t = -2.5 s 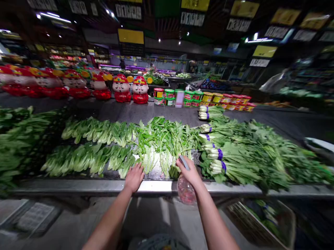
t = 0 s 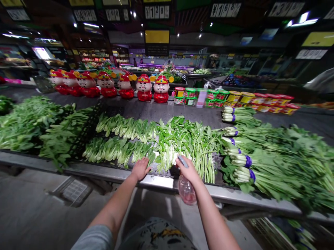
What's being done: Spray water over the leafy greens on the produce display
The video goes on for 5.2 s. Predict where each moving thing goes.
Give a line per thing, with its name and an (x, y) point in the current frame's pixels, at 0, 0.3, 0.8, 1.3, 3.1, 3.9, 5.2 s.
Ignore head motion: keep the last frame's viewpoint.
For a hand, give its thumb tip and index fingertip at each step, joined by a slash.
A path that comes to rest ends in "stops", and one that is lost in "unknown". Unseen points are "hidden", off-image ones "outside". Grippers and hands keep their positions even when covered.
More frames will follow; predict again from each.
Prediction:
clear pink spray bottle with grey trigger: (186, 185) (186, 190) (176, 174) (173, 165) (195, 176) (216, 179) (230, 166)
left hand: (150, 166)/(150, 160) (149, 168)/(149, 163) (149, 169)/(150, 164) (150, 169)/(151, 164) (149, 169)/(150, 164) (167, 170)/(168, 164) (180, 170)/(179, 165)
right hand: (177, 159)/(176, 162) (177, 162)/(176, 165) (172, 149)/(172, 154) (168, 142)/(169, 147) (196, 149)/(195, 152) (216, 152)/(214, 153) (226, 142)/(226, 147)

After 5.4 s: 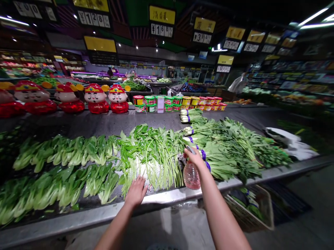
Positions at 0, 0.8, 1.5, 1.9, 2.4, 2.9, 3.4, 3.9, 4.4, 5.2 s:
clear pink spray bottle with grey trigger: (191, 172) (197, 195) (197, 206) (198, 216) (197, 207) (191, 202) (188, 202) (182, 189) (177, 185) (176, 195)
right hand: (185, 149)/(185, 153) (191, 165)/(190, 171) (189, 175)/(190, 181) (187, 183)/(188, 188) (189, 179)/(187, 178) (184, 173)/(183, 176) (179, 171)/(179, 176) (175, 162)/(174, 166) (169, 158)/(168, 160) (165, 169)/(165, 171)

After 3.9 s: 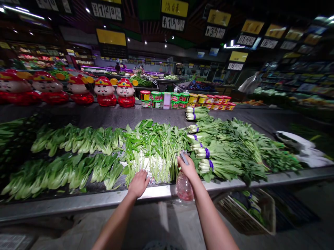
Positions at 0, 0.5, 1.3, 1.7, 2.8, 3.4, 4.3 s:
clear pink spray bottle with grey trigger: (184, 183) (179, 178) (178, 188) (179, 200) (182, 213) (185, 217) (203, 209)
right hand: (178, 156)/(177, 160) (172, 152)/(171, 154) (169, 162)/(168, 164) (168, 170)/(167, 173) (167, 184)/(167, 187) (169, 186)/(169, 186) (191, 178)/(193, 184)

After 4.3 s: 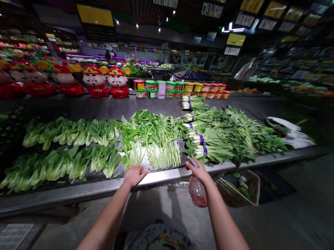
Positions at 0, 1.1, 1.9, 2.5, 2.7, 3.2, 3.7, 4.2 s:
clear pink spray bottle with grey trigger: (197, 187) (195, 171) (190, 157) (191, 163) (193, 166) (196, 178) (197, 189) (188, 188)
right hand: (186, 162)/(188, 167) (190, 148)/(188, 149) (186, 137)/(185, 138) (187, 141)/(186, 144) (190, 143)/(188, 145) (190, 153)/(188, 155) (186, 162)/(187, 166) (176, 163)/(177, 168)

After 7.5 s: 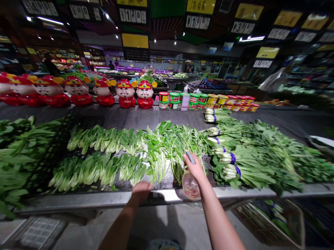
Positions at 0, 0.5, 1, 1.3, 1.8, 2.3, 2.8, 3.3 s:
clear pink spray bottle with grey trigger: (190, 183) (187, 185) (177, 188) (173, 186) (169, 192) (173, 204) (178, 200) (184, 203)
left hand: (150, 186)/(152, 189) (150, 184)/(148, 190) (136, 184)/(134, 190) (135, 185)/(135, 189) stops
right hand: (184, 154)/(183, 157) (178, 158)/(178, 158) (168, 158)/(168, 161) (164, 158)/(164, 160) (160, 162)/(160, 162) (164, 171)/(163, 169) (171, 170)/(171, 168) (178, 171)/(178, 171)

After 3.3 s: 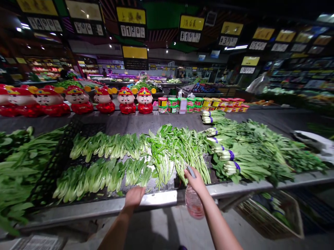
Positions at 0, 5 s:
clear pink spray bottle with grey trigger: (193, 199) (193, 214)
right hand: (185, 169)/(184, 170) (175, 184)/(175, 182)

